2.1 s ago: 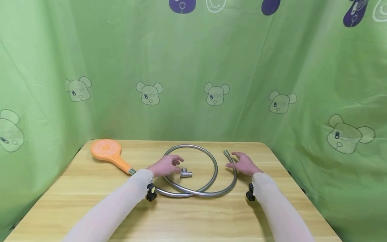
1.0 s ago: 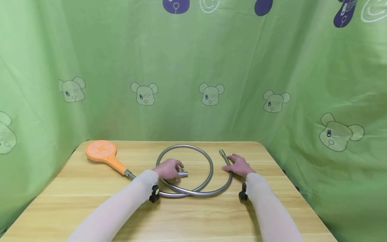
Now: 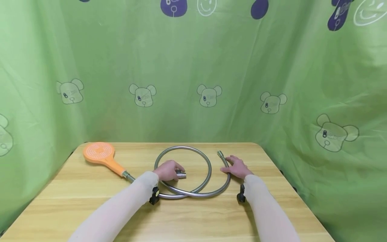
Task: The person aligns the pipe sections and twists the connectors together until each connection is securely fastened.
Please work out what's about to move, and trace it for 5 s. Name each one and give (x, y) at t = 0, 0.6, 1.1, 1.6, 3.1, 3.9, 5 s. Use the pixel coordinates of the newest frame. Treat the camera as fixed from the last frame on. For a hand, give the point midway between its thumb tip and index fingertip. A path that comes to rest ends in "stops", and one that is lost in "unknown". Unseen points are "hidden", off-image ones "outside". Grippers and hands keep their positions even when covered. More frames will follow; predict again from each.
small chrome valve connector: (181, 175) (181, 175) (180, 174) (179, 172) (180, 171) (179, 170) (176, 166)
left hand: (191, 175) (191, 176) (190, 175) (189, 172) (190, 172) (190, 170) (187, 167)

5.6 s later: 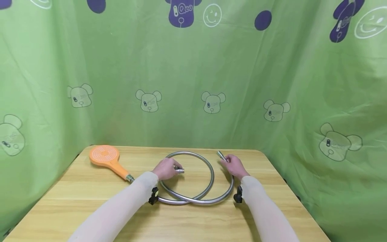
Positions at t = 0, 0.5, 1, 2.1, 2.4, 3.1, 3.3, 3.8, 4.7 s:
small chrome valve connector: (179, 170) (178, 169) (178, 168) (180, 162) (180, 161) (182, 160) stops
left hand: (190, 171) (189, 170) (189, 169) (190, 162) (190, 162) (192, 159) (192, 160) stops
right hand: (231, 160) (230, 160) (229, 157) (211, 158) (208, 159) (205, 160) (204, 161) stops

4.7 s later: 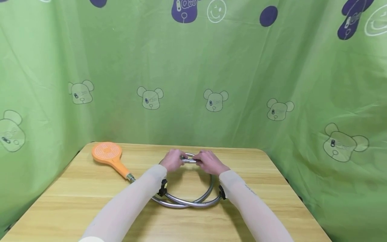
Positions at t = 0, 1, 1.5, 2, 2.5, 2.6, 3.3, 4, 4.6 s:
silver hose with orange shower head: (190, 204) (189, 207) (188, 212) (187, 214) (190, 209) (190, 209) (192, 210) stops

